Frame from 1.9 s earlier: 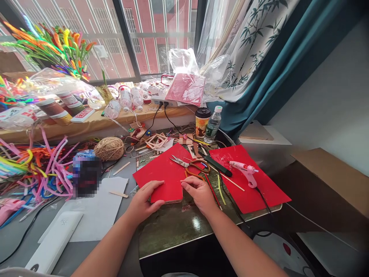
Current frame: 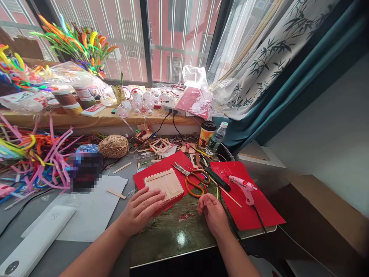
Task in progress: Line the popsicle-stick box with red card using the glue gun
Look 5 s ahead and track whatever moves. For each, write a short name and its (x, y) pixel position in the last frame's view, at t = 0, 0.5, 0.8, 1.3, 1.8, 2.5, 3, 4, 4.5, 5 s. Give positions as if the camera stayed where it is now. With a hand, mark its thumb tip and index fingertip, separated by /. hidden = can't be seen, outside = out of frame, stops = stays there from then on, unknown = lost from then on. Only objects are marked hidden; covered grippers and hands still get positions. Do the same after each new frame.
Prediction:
popsicle-stick box: (164, 188) (165, 189) (163, 189) (167, 192) (170, 193) (169, 192) (168, 207) stops
small red card piece: (169, 205) (170, 205) (169, 206) (174, 207) (177, 207) (173, 207) (167, 199) stops
left hand: (156, 208)/(164, 204) (155, 209)/(165, 208) (155, 208)/(165, 206) (156, 212)/(167, 209) (159, 213)/(170, 212) (160, 210)/(168, 203) (163, 211)/(156, 182) (166, 210)/(161, 183) stops
right hand: (206, 194)/(204, 205) (190, 207)/(194, 209) (186, 205)/(187, 205) (192, 206)/(190, 193) (186, 202)/(185, 189) (191, 201)/(186, 192) (186, 205)/(187, 186) (183, 202)/(183, 189) (175, 205)/(182, 188) (183, 203)/(184, 188)

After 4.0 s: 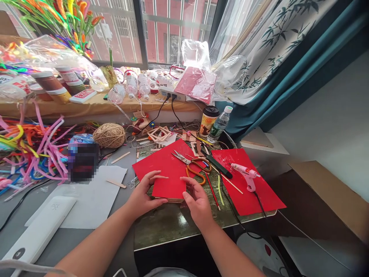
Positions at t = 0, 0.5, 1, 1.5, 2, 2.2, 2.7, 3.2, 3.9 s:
popsicle-stick box: (170, 195) (170, 195) (169, 196) (169, 196) (170, 194) (171, 194) (170, 193) (177, 182) (157, 177)
small red card piece: (170, 188) (170, 189) (169, 189) (169, 190) (172, 209) (173, 209) (170, 196) hidden hidden
left hand: (166, 199)/(160, 172) (166, 202)/(161, 173) (166, 201)/(161, 173) (166, 202)/(162, 172) (166, 218)/(161, 198) (163, 218)/(163, 200) (166, 210)/(159, 182) (163, 194)/(160, 169) (154, 181)/(152, 162)
right hand: (184, 191)/(183, 179) (175, 194)/(182, 178) (184, 192)/(184, 177) (186, 188)/(183, 178) (188, 194)/(185, 191) (190, 194)/(185, 191) (188, 207)/(186, 178) (185, 191)/(190, 173) (187, 187)/(188, 178)

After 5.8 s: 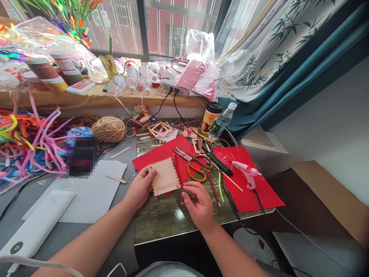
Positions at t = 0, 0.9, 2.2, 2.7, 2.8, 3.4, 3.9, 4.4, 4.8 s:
popsicle-stick box: (165, 176) (169, 193) (157, 196) (158, 197) (159, 195) (174, 187) stops
small red card piece: (178, 174) (182, 198) hidden (162, 211) (161, 208) (175, 177) stops
left hand: (156, 169)/(159, 166) (165, 177)/(162, 174) (155, 225)/(156, 189) (152, 214)/(153, 189) (152, 204)/(153, 185) (162, 170)/(166, 166) (177, 193)/(180, 170) (176, 194)/(178, 165) (178, 193)/(177, 167)
right hand: (185, 194)/(183, 189) (179, 202)/(185, 173) (170, 203)/(170, 191) (171, 201)/(171, 192) (173, 196)/(174, 188) (187, 173)/(187, 172) (180, 195)/(190, 172) (183, 192)/(188, 173) (183, 190)/(179, 182)

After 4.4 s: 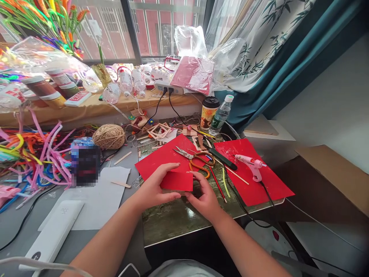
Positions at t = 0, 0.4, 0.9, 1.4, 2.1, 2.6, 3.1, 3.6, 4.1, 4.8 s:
small red card piece: (177, 182) (176, 180) (164, 174) (157, 173) stops
pink glue gun with red label: (251, 163) (251, 163) (251, 163) (251, 163) (253, 164) (257, 162) (232, 182) (188, 186) stops
left hand: (179, 195)/(178, 165) (180, 194)/(178, 167) (168, 183)/(173, 168) (163, 181)/(171, 166) (162, 180)/(170, 167) stops
right hand: (186, 192)/(189, 173) (185, 190)/(179, 182) (178, 194)/(174, 178) (186, 193)/(187, 174) (255, 172)/(266, 166) (251, 168)/(253, 169) (222, 190)/(216, 184) (185, 198)/(173, 187) (179, 195)/(166, 185) (181, 196)/(170, 187)

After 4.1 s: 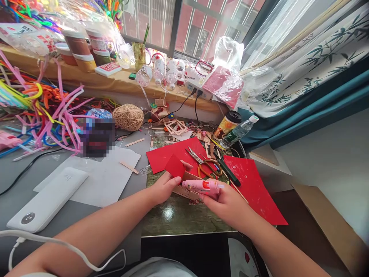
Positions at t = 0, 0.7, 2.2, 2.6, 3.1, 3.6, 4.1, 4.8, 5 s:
pink glue gun with red label: (204, 187) (205, 188) (208, 188) (208, 187) (207, 187) (209, 187) (211, 187) (214, 189) (214, 189)
right hand: (199, 195)/(187, 181) (200, 196)/(189, 184) (203, 196)/(191, 181) (202, 195)/(190, 181) (202, 195)/(190, 183) (203, 195)/(191, 181) (205, 195)/(193, 183) (208, 196)/(196, 184) (208, 196)/(196, 186)

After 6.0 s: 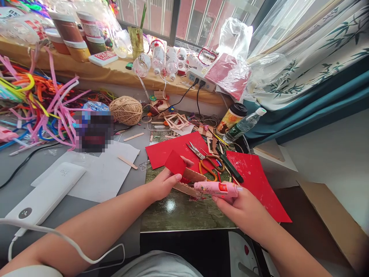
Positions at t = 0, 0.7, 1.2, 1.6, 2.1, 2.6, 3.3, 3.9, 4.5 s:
pink glue gun with red label: (219, 189) (218, 191) (220, 190) (220, 190) (223, 191) (226, 192) (228, 193) (227, 193) (230, 194)
right hand: (211, 196)/(198, 184) (214, 197)/(198, 185) (214, 196)/(200, 185) (215, 195)/(200, 185) (217, 199)/(202, 185) (222, 199)/(205, 185) (223, 201)/(207, 187) stops

